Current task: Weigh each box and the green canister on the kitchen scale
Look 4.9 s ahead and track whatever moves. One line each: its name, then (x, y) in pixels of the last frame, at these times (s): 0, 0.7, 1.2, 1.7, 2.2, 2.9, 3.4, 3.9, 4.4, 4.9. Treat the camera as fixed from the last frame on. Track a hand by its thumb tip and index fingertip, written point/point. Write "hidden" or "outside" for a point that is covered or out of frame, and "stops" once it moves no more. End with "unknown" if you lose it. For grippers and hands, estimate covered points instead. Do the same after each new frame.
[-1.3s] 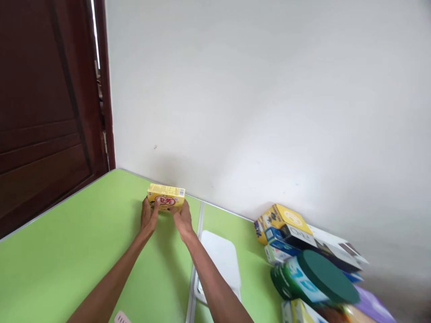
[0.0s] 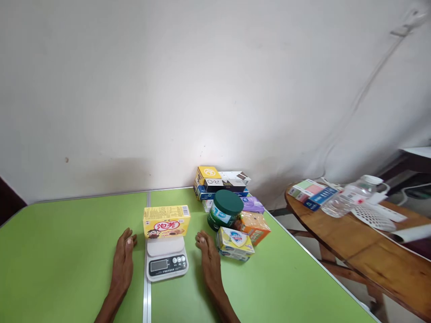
long yellow snack box: (166, 222) (166, 222) (166, 222) (186, 236) (288, 276) (285, 260) stops
white and yellow soap pack: (235, 244) (235, 244) (235, 244) (235, 244) (235, 244) (235, 244) (235, 244) (234, 243) (231, 251) (187, 237)
left hand: (129, 237)/(131, 230) (132, 237)/(132, 230) (146, 234)/(135, 220) (177, 271)/(160, 236) outside/(249, 271) outside/(250, 287) (226, 264)/(217, 238) (225, 252)/(222, 231) (218, 264)/(220, 239) (176, 254)/(177, 230)
right hand: (203, 239)/(199, 233) (201, 239)/(197, 234) (193, 232)/(194, 219) (209, 252)/(214, 235) (326, 291)/(304, 272) (320, 303)/(308, 291) (248, 280)/(254, 265) (241, 263)/(253, 255) (248, 264)/(243, 253) (198, 252)/(197, 235)

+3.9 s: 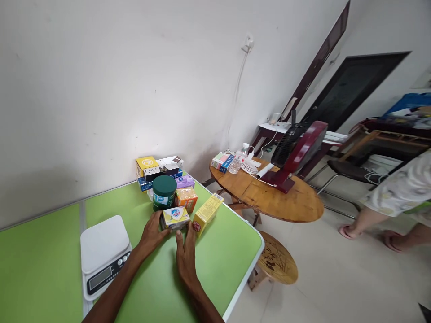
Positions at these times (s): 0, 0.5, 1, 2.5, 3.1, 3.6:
white and yellow soap pack: (175, 219) (172, 227) (124, 236) (106, 238) stops
left hand: (168, 229)/(165, 213) (164, 242)/(163, 221) (116, 257)/(115, 232) (68, 269)/(66, 262) (97, 263)/(89, 234) (97, 257)/(91, 243)
right hand: (179, 232)/(189, 221) (183, 231)/(181, 223) (135, 244)/(137, 228) (143, 229)/(141, 226) (117, 240)/(123, 216) (110, 245)/(110, 227)

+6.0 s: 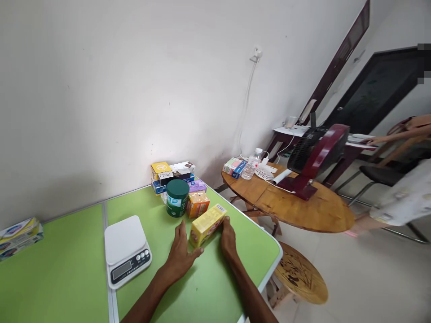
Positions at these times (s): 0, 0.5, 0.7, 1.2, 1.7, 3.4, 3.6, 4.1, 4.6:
long yellow snack box: (207, 225) (170, 220) (133, 221) (126, 229) (126, 229) (72, 215) (72, 217) (65, 218) (60, 221)
white and yellow soap pack: (20, 238) (20, 238) (20, 238) (20, 238) (20, 238) (20, 238) (14, 241) (16, 238) (8, 239)
left hand: (198, 250)/(185, 221) (152, 237)/(140, 214) (121, 236)/(105, 217) (103, 245)/(91, 229) (67, 253)/(86, 244) (64, 223)/(48, 222) (40, 237)/(13, 243) (23, 241)/(3, 245) (42, 238)/(24, 243)
right hand: (225, 216)/(214, 219) (182, 225)/(179, 218) (149, 221)/(148, 223) (150, 224)/(145, 221) (158, 219)/(153, 218) (82, 217)/(84, 212) (84, 219)/(88, 216) (77, 220)/(84, 215) (78, 225)/(82, 218)

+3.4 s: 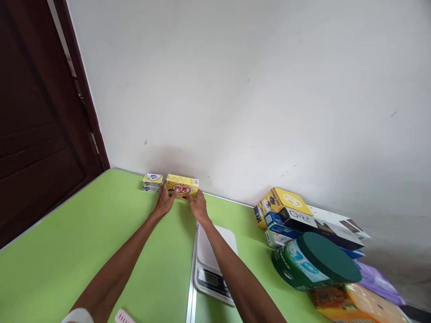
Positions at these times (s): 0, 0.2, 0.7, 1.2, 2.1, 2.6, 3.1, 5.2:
long yellow snack box: (182, 187) (179, 187) (175, 184) (172, 184) (174, 179) stops
orange box: (357, 304) (357, 304) (357, 304) (357, 304) (357, 304) (357, 304) (362, 309) (223, 239)
left hand: (177, 189)/(168, 181) (162, 188)/(150, 181) (152, 183)/(145, 178) (161, 189)/(152, 184) (176, 191)/(171, 181) (192, 195)/(196, 194) (212, 196)/(214, 191) (220, 258)/(218, 226)
right hand: (187, 193)/(189, 189) (186, 194)/(188, 193) (180, 191)/(184, 190) (179, 195)/(183, 191) (179, 196)/(187, 185) (378, 322)/outside outside/(365, 300) (242, 256)/(229, 247)

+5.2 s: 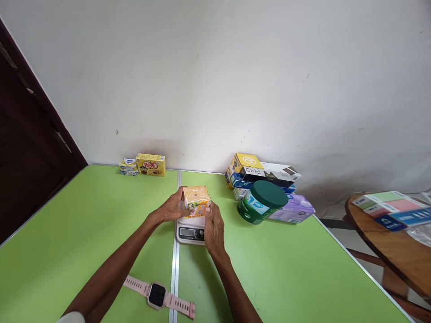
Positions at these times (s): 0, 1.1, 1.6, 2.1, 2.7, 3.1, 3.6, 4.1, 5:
orange box: (196, 201) (196, 201) (198, 202) (136, 186) (121, 174) stops
green canister: (262, 202) (262, 202) (262, 202) (262, 202) (262, 202) (262, 202) (262, 202) (254, 200) (200, 194)
left hand: (195, 215)/(192, 192) (172, 208)/(169, 199) (195, 215)/(190, 194) (137, 192)/(135, 178) (123, 179)/(121, 170) (118, 181)/(111, 174) (237, 208)/(226, 183) (265, 218)/(247, 191) (209, 209)/(193, 187)
right hand: (209, 208)/(201, 205) (231, 216)/(224, 209) (208, 208)/(203, 203) unknown

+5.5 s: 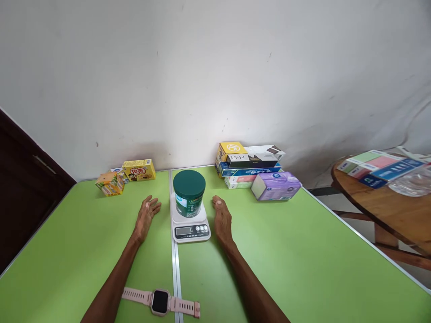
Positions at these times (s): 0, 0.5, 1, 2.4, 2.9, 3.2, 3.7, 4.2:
green canister: (189, 193) (189, 193) (190, 193) (129, 177) stops
purple tissue pack: (276, 186) (276, 186) (276, 186) (276, 186) (275, 185) (257, 194) (222, 197) (188, 201)
left hand: (148, 201)/(153, 195) (148, 202)/(152, 197) (199, 214)/(170, 186) (139, 181)/(118, 176) (226, 199)/(204, 177) (265, 213)/(238, 188) (227, 220)/(200, 191) (186, 218)/(169, 197)
right hand: (219, 201)/(212, 196) (221, 201)/(212, 198) (211, 206)/(211, 189) (262, 211)/(259, 204) (314, 172)/(286, 179) (290, 188)/(269, 197) (244, 203)/(225, 202) (203, 199)/(197, 194)

